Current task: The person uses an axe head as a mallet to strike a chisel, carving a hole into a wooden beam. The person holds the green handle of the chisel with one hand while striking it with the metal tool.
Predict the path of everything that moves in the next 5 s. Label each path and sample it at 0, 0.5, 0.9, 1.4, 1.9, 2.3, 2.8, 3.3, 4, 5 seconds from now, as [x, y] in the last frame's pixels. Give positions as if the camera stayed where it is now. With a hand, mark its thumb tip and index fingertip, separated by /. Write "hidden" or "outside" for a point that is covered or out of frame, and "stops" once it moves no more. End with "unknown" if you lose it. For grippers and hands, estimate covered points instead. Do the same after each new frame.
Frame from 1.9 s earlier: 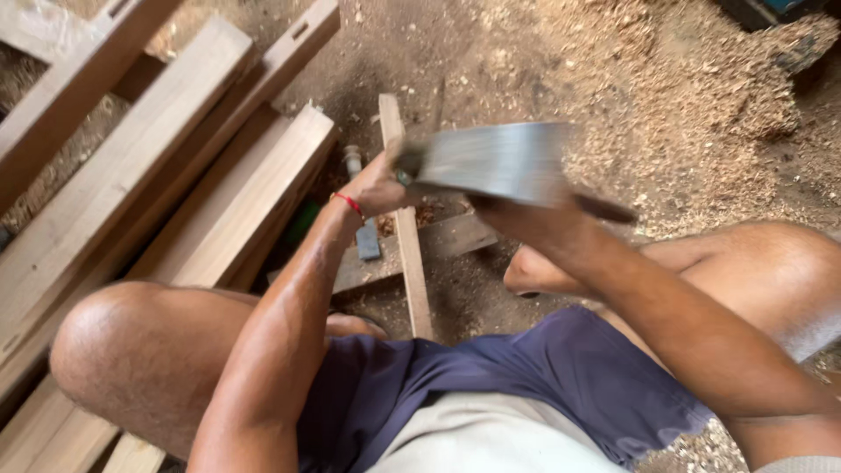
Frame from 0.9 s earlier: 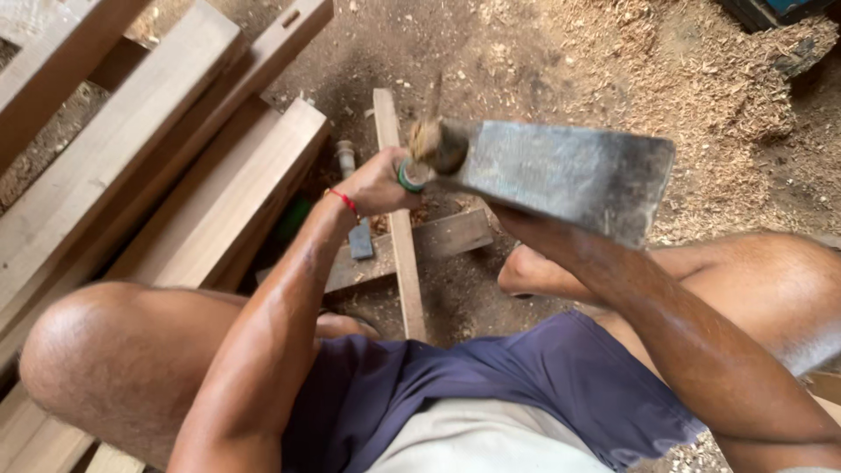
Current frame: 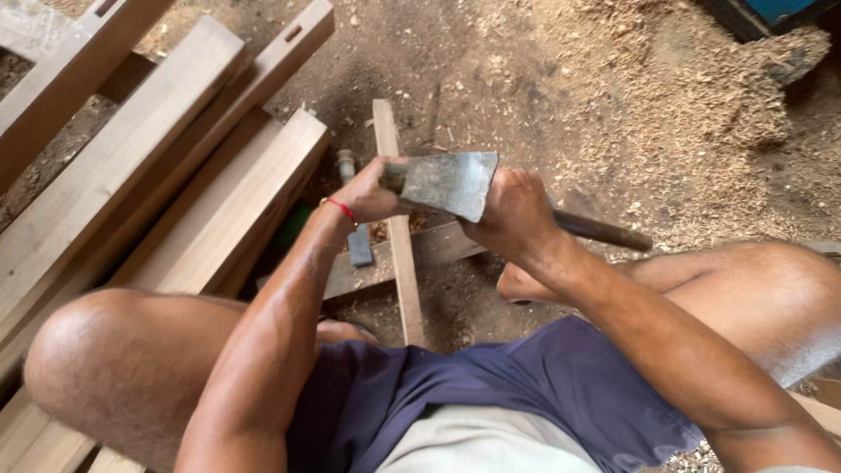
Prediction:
adze-style axe with wooden handle: [453, 184] [468, 188] [539, 212] [535, 228] [549, 197] [549, 197] [552, 194] [553, 175] [595, 162] [505, 182]
green-handled chisel: [401, 187] [396, 191] [382, 126] [408, 161] [443, 171] [451, 174] [460, 175] [465, 184] [459, 174] hidden
left hand: [428, 208]/[441, 177] [415, 210]/[426, 190] [412, 156]/[409, 137] [420, 191]/[433, 162] [445, 198]/[468, 158] [449, 201]/[473, 167] [452, 202]/[485, 163] [453, 209]/[486, 180] [451, 200]/[474, 179] [446, 204]/[472, 172]
right hand: [463, 194]/[466, 195] [454, 203]/[456, 200] [454, 213]/[476, 210] [456, 222]/[476, 223] [482, 194]/[497, 193] [485, 194]/[499, 192] [487, 193]/[501, 192] [507, 199]/[513, 181] [506, 186]/[512, 161] [493, 197]/[487, 178]

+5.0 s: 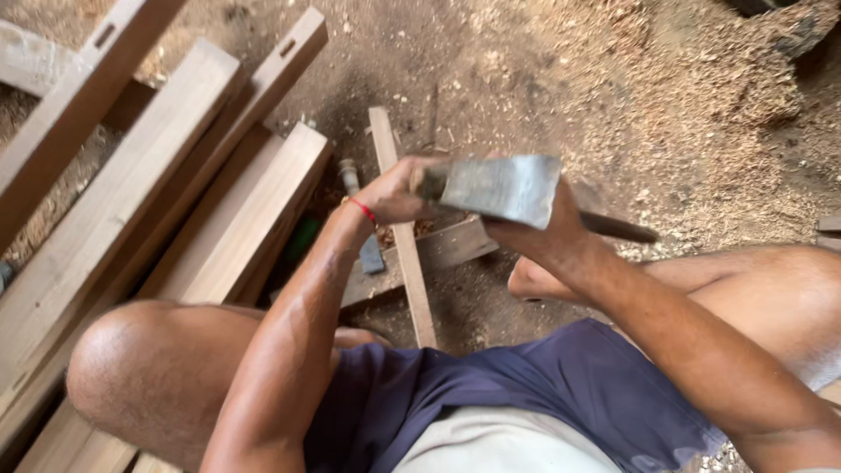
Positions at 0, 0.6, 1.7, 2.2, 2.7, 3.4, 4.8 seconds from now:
adze-style axe with wooden handle: [499, 189] [505, 194] [456, 178] [537, 222] [528, 175] [521, 166] [516, 164]
green-handled chisel: hidden [413, 200] [393, 197] [362, 130] [339, 192] [346, 198] [346, 202]
left hand: [443, 215]/[466, 180] [437, 222]/[450, 195] [416, 215]/[416, 183] [398, 114]/[383, 119] [362, 200]/[345, 184] [366, 216]/[349, 190] [367, 214]/[349, 197]
right hand: [488, 205]/[481, 188] [467, 198]/[464, 186] [451, 188]/[453, 184] [459, 235]/[471, 230] [461, 204]/[472, 202] [455, 199]/[468, 195] [449, 203]/[463, 198]

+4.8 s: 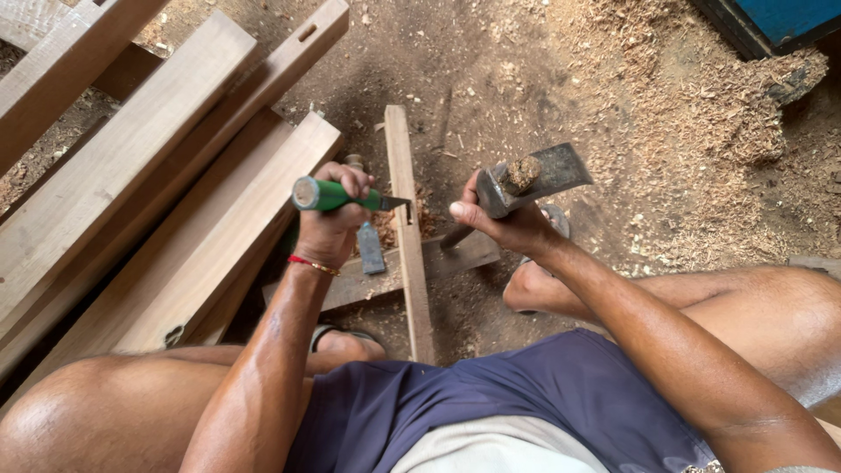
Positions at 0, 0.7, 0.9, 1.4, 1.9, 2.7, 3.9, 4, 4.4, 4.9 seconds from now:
adze-style axe with wooden handle: [526, 181] [374, 162] [433, 166] [404, 174] [421, 183] [482, 209] [469, 224] [444, 213] [551, 219] [551, 197]
green-handled chisel: [348, 197] hidden hidden hidden hidden hidden hidden hidden [415, 190] [320, 152]
left hand: [368, 211]/[353, 192] [397, 189]/[385, 161] [396, 186]/[394, 172] [401, 195]/[395, 173] [420, 202]/[397, 169] [429, 204]/[427, 191] [429, 205]/[424, 189] [429, 200]/[421, 194] [451, 198]/[431, 195] [324, 170]/[313, 140]
right hand: [454, 211]/[468, 208] [403, 161]/[414, 163] [399, 167]/[399, 152] [416, 185]/[430, 185] [440, 181]/[430, 165] [480, 211]/[484, 215] [438, 206]/[447, 202] [439, 200]/[448, 195] [531, 166]/[515, 172] [495, 190]/[494, 195]

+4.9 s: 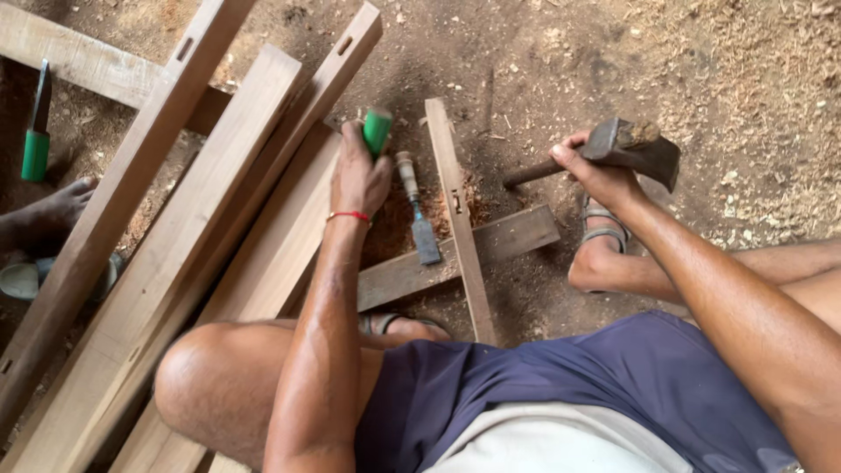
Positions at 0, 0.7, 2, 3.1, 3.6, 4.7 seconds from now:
adze-style axe with wooden handle: [623, 150] [611, 158] [611, 153] [605, 169] [607, 172] [601, 174]
green-handled chisel: [373, 139] [295, 172] stops
white-handled wide chisel: [417, 208] [417, 208] [420, 169] [500, 122] [498, 157] [491, 158]
left hand: [378, 156]/[364, 128] [413, 209]/[393, 191] [431, 184]/[416, 178] [515, 144]/[525, 96] [511, 183]/[525, 139] [504, 189]/[517, 162]
right hand: [556, 151]/[556, 156] [540, 168]/[544, 162] [541, 167]/[545, 159] [533, 180]/[537, 169] stops

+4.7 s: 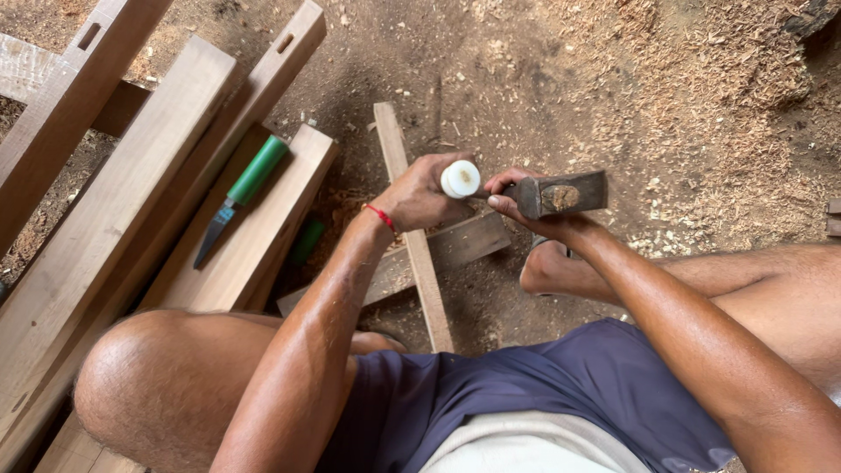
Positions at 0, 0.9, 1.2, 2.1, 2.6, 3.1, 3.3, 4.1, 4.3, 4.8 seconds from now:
adze-style axe with wooden handle: [555, 196] [551, 201] [550, 201] [548, 207] [545, 210] [543, 200] [565, 190] [527, 173] [527, 169] [531, 165]
white-handled wide chisel: [455, 183] [456, 182] [459, 186] [456, 185] [458, 187] [452, 183] [453, 184] [442, 197] stops
left hand: [468, 213]/[479, 187] [470, 215]/[484, 181] [480, 212]/[487, 189] [482, 214]/[483, 191] [485, 213]/[484, 193] [472, 210]/[478, 191] [464, 211]/[476, 194] [470, 216]/[479, 176] [478, 217]/[485, 169] [464, 212]/[471, 194]
right hand: [491, 208]/[491, 195] [486, 213]/[489, 201] [485, 214]/[487, 202] [481, 219]/[484, 206] [480, 221]/[485, 208] [478, 215]/[490, 208] [482, 201]/[504, 204] [498, 199]/[495, 184] [498, 198]/[493, 183] [511, 195]/[508, 169]

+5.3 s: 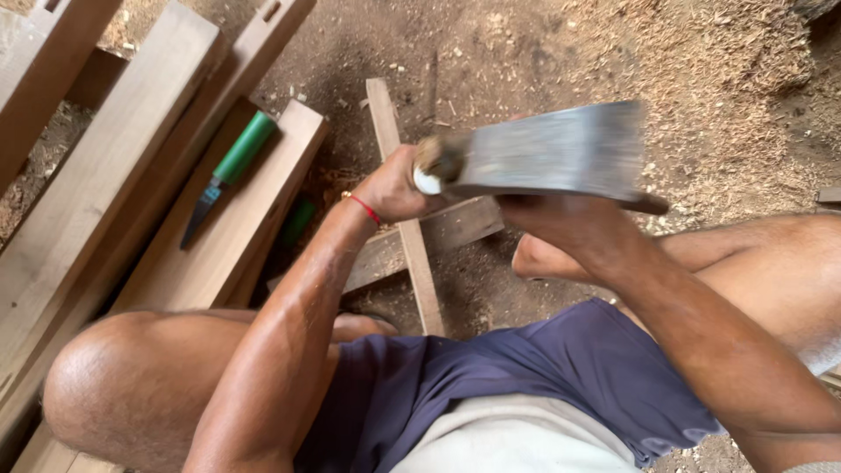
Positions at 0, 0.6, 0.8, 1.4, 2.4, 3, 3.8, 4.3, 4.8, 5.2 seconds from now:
adze-style axe with wooden handle: [545, 155] [592, 128] [590, 114] [576, 118] [524, 160] [473, 176] [603, 157] [581, 126] [568, 126] [594, 141]
white-handled wide chisel: [426, 180] [440, 157] [445, 165] [443, 168] [419, 181] [426, 168] [437, 148] [435, 165] [437, 171] [441, 181]
left hand: [449, 202]/[455, 172] [470, 182]/[465, 166] [471, 190]/[466, 173] [464, 193]/[463, 176] [454, 198]/[460, 171] [447, 195]/[456, 164] [465, 177]/[460, 160] [461, 191]/[455, 174] [459, 198]/[463, 177] [459, 202]/[457, 189]
right hand: [494, 191]/[494, 172] [503, 184]/[518, 149] [500, 179]/[512, 153] [493, 184]/[505, 156] [490, 187]/[490, 161] [474, 203]/[474, 180] [495, 177]/[508, 152] [498, 175]/[507, 155] [487, 180]/[500, 153] [499, 190]/[506, 161]

